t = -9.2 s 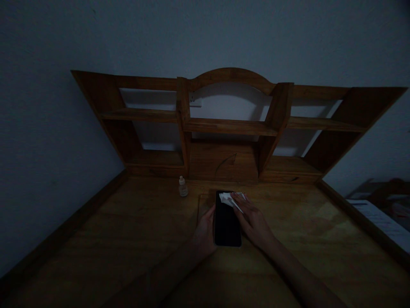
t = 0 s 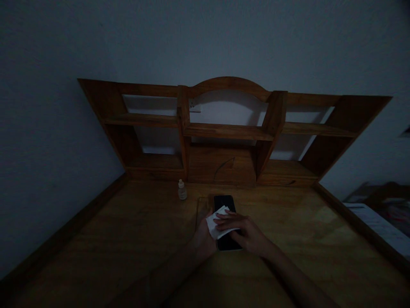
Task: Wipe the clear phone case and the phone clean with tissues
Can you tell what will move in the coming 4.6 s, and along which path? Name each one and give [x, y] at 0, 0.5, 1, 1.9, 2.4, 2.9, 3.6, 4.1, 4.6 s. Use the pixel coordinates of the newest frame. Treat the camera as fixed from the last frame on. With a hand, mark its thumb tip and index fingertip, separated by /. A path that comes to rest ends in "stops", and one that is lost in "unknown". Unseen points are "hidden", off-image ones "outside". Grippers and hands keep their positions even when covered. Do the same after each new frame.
white tissue: [219, 222] [220, 225] [222, 216] [229, 200] [230, 201] [233, 199] [228, 202] [229, 201] [226, 203]
left hand: [218, 210]/[227, 214] [217, 208]/[225, 216] [219, 209]/[228, 211] [222, 206]/[235, 207] unknown
right hand: [228, 234]/[217, 231] [229, 234]/[219, 233] [230, 226]/[218, 221] [231, 215]/[228, 197] [231, 216]/[226, 198] [233, 212]/[229, 196] [232, 215]/[227, 197] [233, 213]/[228, 197] [228, 218]/[220, 203]

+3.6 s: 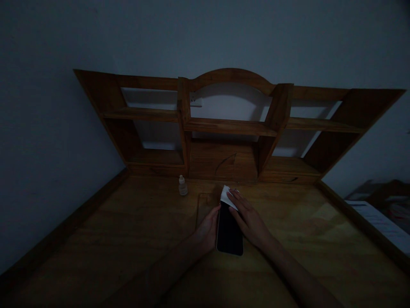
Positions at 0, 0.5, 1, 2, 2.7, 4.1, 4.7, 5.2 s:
white tissue: [229, 198] [230, 197] [227, 199] [223, 213] [222, 216] [229, 206] [227, 212] [228, 208]
right hand: [233, 211]/[229, 193] [234, 209]/[229, 193] [229, 214]/[221, 199] [226, 224]/[216, 214] [225, 230]/[214, 221] [233, 213]/[224, 202] [235, 225]/[222, 212] [234, 213]/[224, 202]

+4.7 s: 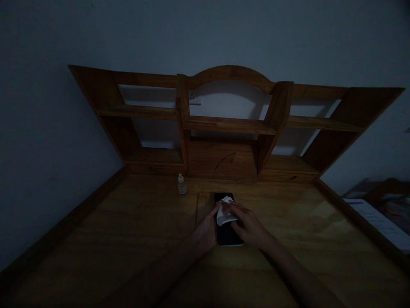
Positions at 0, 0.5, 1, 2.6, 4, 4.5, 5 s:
white tissue: [226, 210] [228, 207] [224, 201] hidden hidden [246, 190] [236, 188]
left hand: [222, 204]/[232, 207] [228, 217]/[231, 208] [224, 211]/[231, 206] [218, 202]/[232, 203] [231, 220]/[228, 205] [227, 210]/[230, 206] [224, 201]/[238, 204]
right hand: [235, 224]/[222, 211] [233, 212]/[224, 200] [230, 216]/[222, 201] unknown

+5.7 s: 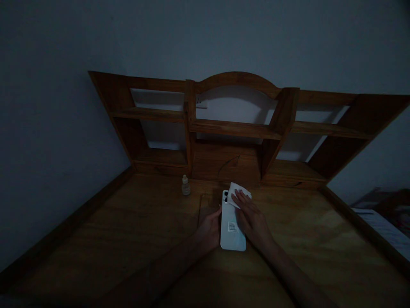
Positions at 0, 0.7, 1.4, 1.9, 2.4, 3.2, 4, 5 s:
white tissue: [238, 195] [236, 202] [235, 210] [228, 210] [225, 221] [231, 244] [243, 201] [235, 243]
left hand: [226, 204]/[238, 205] [226, 206]/[237, 207] [224, 206]/[235, 208] [221, 205]/[230, 206] [218, 203]/[226, 211] [225, 207]/[234, 212] [224, 205]/[234, 207] [225, 205]/[233, 208]
right hand: [239, 211]/[232, 195] [235, 216]/[230, 196] [229, 224]/[220, 208] [227, 227]/[216, 211] [228, 232]/[218, 230] [232, 239]/[231, 251] [245, 207]/[237, 200] [235, 235]/[234, 248]

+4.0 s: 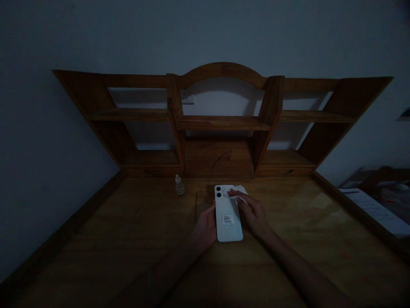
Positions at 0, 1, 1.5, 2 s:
white tissue: [237, 194] [232, 237] hidden hidden
left hand: [219, 200]/[229, 202] [220, 201]/[228, 203] [218, 200]/[229, 200] [231, 221]/[229, 204]
right hand: [239, 200]/[231, 195] [231, 228]/[231, 241] unknown

